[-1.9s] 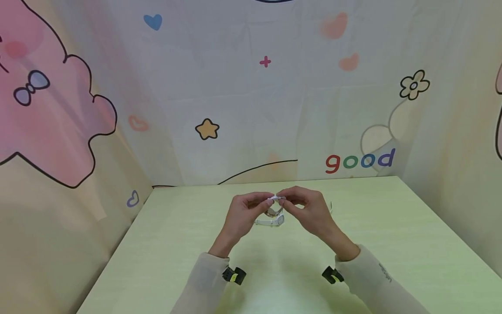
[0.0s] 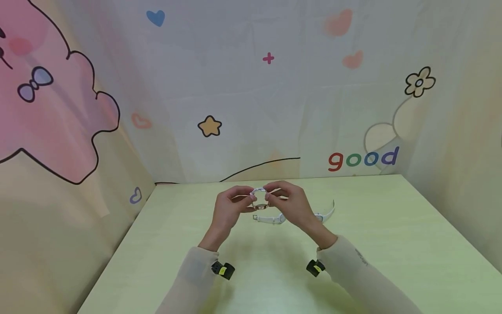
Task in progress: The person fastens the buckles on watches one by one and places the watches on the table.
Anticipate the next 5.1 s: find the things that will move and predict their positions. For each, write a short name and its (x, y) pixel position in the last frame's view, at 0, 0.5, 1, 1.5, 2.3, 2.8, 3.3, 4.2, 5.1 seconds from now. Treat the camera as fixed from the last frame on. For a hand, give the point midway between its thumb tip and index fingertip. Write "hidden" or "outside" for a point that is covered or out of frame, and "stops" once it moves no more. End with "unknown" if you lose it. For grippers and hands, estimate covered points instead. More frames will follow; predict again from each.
white watch with rose-gold case: (259, 199) (250, 199) (240, 202) (234, 207) (228, 215) stops
left hand: (257, 192) (248, 192) (239, 195) (234, 201) (229, 208) (227, 209) (227, 203) (241, 196) (257, 198)
right hand: (266, 190) (257, 190) (248, 194) (243, 199) (237, 207) (237, 208) (239, 199) (261, 190) (279, 190)

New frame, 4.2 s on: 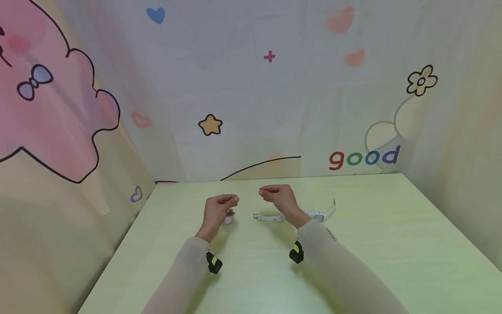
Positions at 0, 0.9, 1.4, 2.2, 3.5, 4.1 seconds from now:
left hand: (242, 195) (257, 197) (263, 200) (265, 206) stops
right hand: (262, 189) (280, 189) (284, 192) (285, 200) (280, 202) (279, 202)

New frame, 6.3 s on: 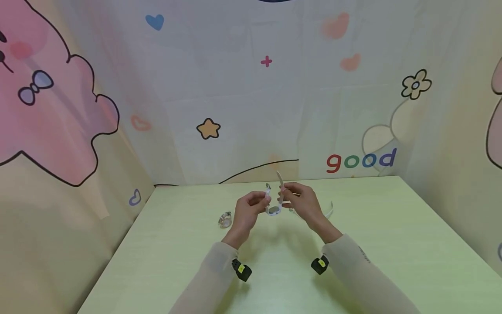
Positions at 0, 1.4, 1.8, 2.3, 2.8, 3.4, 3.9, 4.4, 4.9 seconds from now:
left hand: (270, 194) (268, 182) (271, 183) (271, 182) (274, 184) (276, 187) (277, 188) stops

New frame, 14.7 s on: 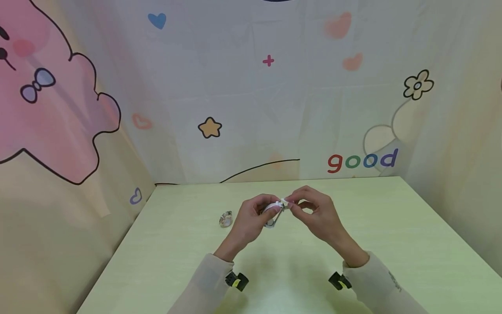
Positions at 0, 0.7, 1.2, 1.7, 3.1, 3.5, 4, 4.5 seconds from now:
white watch with silver case: (274, 215) (274, 214) (274, 214) (275, 213) (275, 211) (282, 204) (281, 206) (278, 209)
right hand: (288, 201) (284, 198) (284, 198) (285, 197) (284, 199) (291, 191) (291, 193) (285, 200)

